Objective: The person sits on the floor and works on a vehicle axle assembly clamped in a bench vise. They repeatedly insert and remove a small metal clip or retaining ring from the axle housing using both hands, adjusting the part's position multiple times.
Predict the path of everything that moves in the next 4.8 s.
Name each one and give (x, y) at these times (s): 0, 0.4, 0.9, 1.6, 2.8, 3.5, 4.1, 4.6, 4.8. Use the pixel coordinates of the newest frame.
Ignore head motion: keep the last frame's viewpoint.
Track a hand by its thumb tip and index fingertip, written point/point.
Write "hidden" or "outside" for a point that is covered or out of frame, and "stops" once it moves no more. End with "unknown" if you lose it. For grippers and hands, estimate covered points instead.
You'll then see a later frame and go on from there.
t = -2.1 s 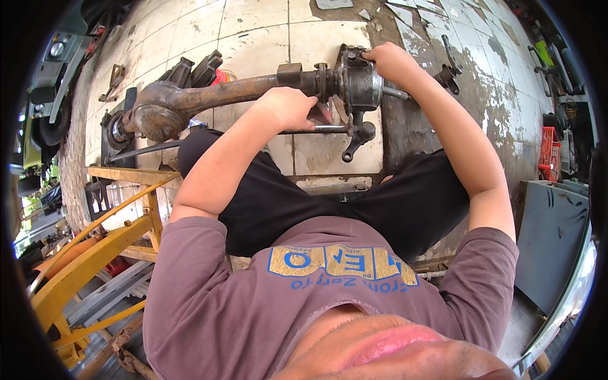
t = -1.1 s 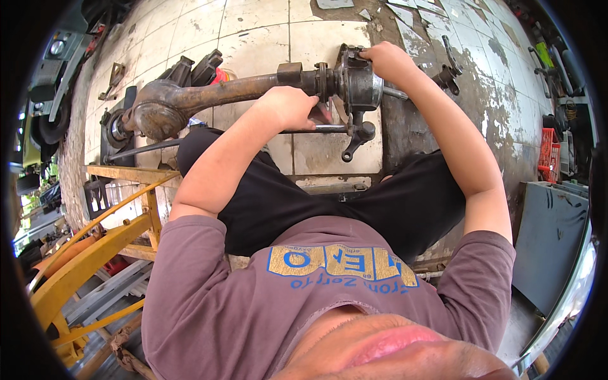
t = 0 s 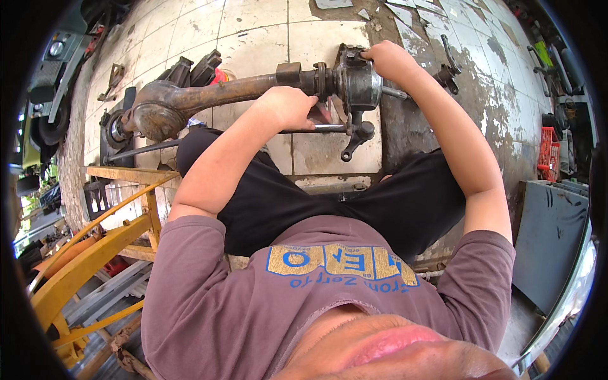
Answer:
small dark flat piece (sandpaper-like): (362, 56) (363, 57) (359, 59) (357, 60) (347, 60) (346, 50) (310, 72) stops
left hand: (310, 128)/(310, 104) (311, 128)/(304, 109) (310, 129)/(310, 106) (310, 130)/(309, 107) (345, 65)/(331, 60) (311, 44)/(307, 36) (282, 77)/(284, 63) (282, 89)/(276, 78) (283, 94)/(274, 85)
right hand: (377, 63)/(361, 58) (379, 63)/(361, 57) (378, 64)/(361, 60) (376, 63)/(359, 59) (348, 73)/(341, 44) (344, 59)/(339, 48) (324, 70)/(319, 70) (329, 71)/(329, 72) (325, 72)/(325, 72)

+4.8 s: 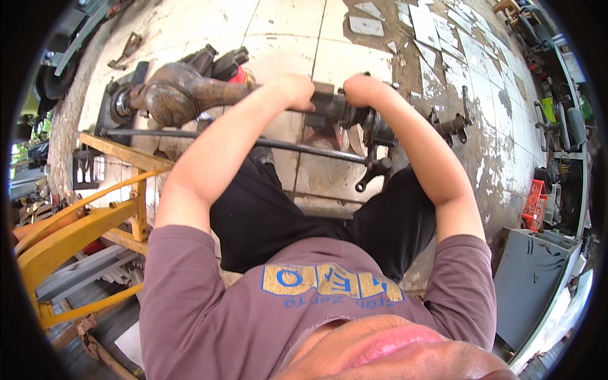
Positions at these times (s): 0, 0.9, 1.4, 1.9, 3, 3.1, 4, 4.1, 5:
left hand: (310, 110)/(302, 99) (304, 118)/(309, 86) (319, 112)/(308, 99) (325, 108)/(316, 95) (318, 112)/(305, 99) (319, 112)/(307, 98) (322, 119)/(312, 105) stops

